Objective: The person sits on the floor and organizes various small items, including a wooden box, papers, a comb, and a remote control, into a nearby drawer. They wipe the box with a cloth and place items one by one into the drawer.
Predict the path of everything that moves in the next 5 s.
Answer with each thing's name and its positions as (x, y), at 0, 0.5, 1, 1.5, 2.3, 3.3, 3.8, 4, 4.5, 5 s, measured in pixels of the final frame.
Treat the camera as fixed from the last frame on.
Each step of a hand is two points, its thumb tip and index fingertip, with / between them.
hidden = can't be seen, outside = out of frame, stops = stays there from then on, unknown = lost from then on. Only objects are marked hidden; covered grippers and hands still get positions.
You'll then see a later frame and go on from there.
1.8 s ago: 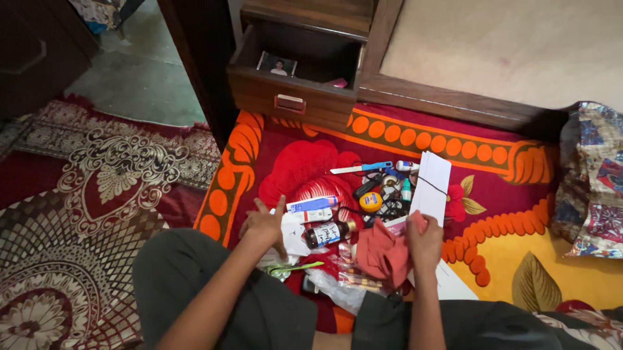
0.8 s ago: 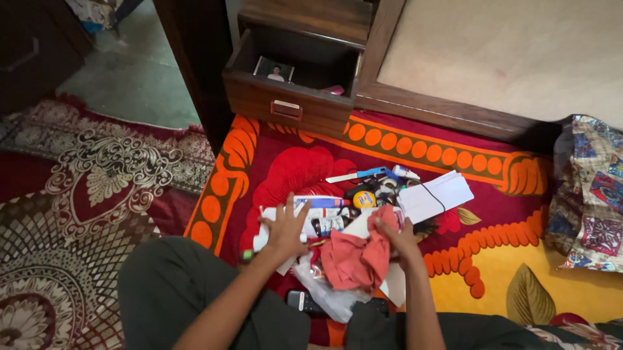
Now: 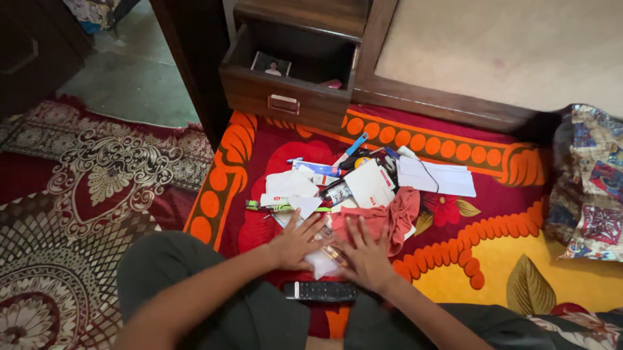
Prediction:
coral red cloth: (382, 222) (387, 197) (383, 204) (383, 204) (383, 204) (383, 180) (356, 188) (347, 191) (379, 189) (361, 192)
black remote control: (329, 291) (329, 291) (324, 297) (328, 280) (347, 192) (344, 210) (324, 209) (309, 209) (342, 209) (323, 212)
plastic bag of bangles: (326, 255) (330, 208) (322, 209) (322, 209) (324, 172) (323, 178) stops
left hand: (314, 274)/(334, 239) (321, 214)/(334, 195) (295, 318)/(314, 279) (300, 289)/(317, 260) (324, 187)/(333, 178) (317, 220)/(308, 198) (320, 220)/(319, 206) (316, 219)/(319, 208) (316, 208)/(323, 206) (321, 207)/(319, 209)
right hand: (333, 281)/(331, 234) (338, 226)/(337, 194) (342, 313)/(325, 278) (344, 288)/(332, 257) (352, 203)/(348, 178) (395, 194)/(427, 172) (320, 218)/(327, 202) (315, 234)/(309, 204) (364, 222)/(369, 202) (336, 233)/(331, 208)

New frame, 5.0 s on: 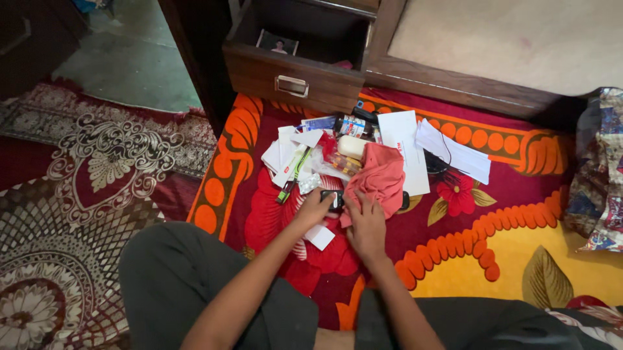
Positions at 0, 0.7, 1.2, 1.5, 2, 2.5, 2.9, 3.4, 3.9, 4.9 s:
coral red cloth: (378, 179) (381, 178) (380, 182) (382, 177) (379, 188) (380, 186) (386, 146) (378, 104) (372, 109) (383, 106)
black remote control: (337, 200) (338, 202) (338, 204) (338, 202) (335, 210) (337, 201) (346, 157) (347, 113) (342, 114) (353, 116)
left hand: (334, 194)/(332, 196) (328, 220)/(322, 195) (332, 218)/(325, 196) (331, 218)/(326, 194) (331, 219)/(325, 198) (333, 214)/(329, 186) (347, 170)/(335, 142) (348, 125)/(335, 106) (344, 128)/(335, 108) (345, 131)/(336, 108)
right hand: (352, 222)/(347, 196) (355, 216)/(351, 196) (357, 223)/(351, 196) (356, 222)/(352, 194) (347, 208)/(349, 198) (348, 205)/(350, 195) (365, 180)/(360, 147) (374, 128)/(363, 98) (364, 140)/(350, 110) (383, 117)/(380, 96)

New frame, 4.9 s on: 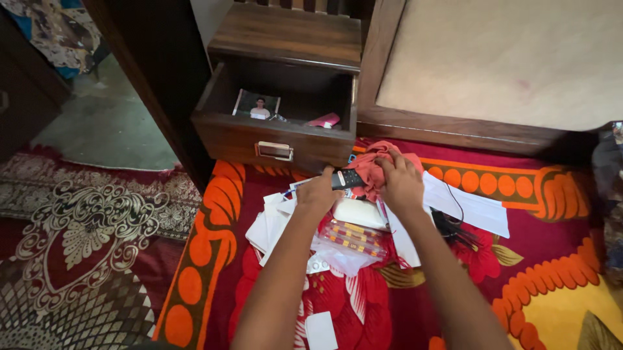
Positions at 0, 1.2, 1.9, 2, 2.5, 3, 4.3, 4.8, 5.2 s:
coral red cloth: (382, 165) (390, 161) (393, 167) (393, 167) (391, 168) (389, 173) (375, 184) stops
black remote control: (350, 178) (356, 171) (293, 98) (290, 105) (273, 113) hidden hidden hidden hidden
left hand: (342, 195)/(330, 170) (331, 184)/(326, 154) (278, 118)/(253, 98) (277, 123)/(253, 102) (289, 130)/(254, 105) (322, 193)/(298, 161) (311, 217)/(310, 203) (303, 209)/(304, 205) (306, 207)/(306, 204)
right hand: (383, 178)/(377, 157) (397, 188)/(397, 161) (406, 198)/(405, 174) (406, 198)/(405, 173) (405, 201)/(400, 177) (398, 203)/(394, 184) (363, 216)/(359, 205) (365, 220)/(358, 205) (369, 218)/(363, 204)

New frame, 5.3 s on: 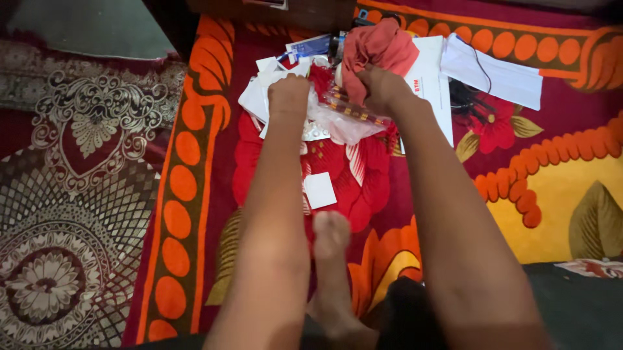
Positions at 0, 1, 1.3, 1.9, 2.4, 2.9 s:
coral red cloth: (378, 54) (373, 51) (373, 47) (367, 60) (366, 62) (360, 60)
left hand: (299, 91)/(298, 89) (287, 94)/(290, 88) (290, 88)/(292, 87) (289, 96)/(289, 93) (281, 100)/(283, 96) (294, 104)/(291, 88)
right hand: (369, 98)/(361, 82) (365, 98)/(353, 71) (366, 96)/(355, 75) (366, 106)/(350, 82) (353, 114)/(346, 88) (342, 116)/(335, 87)

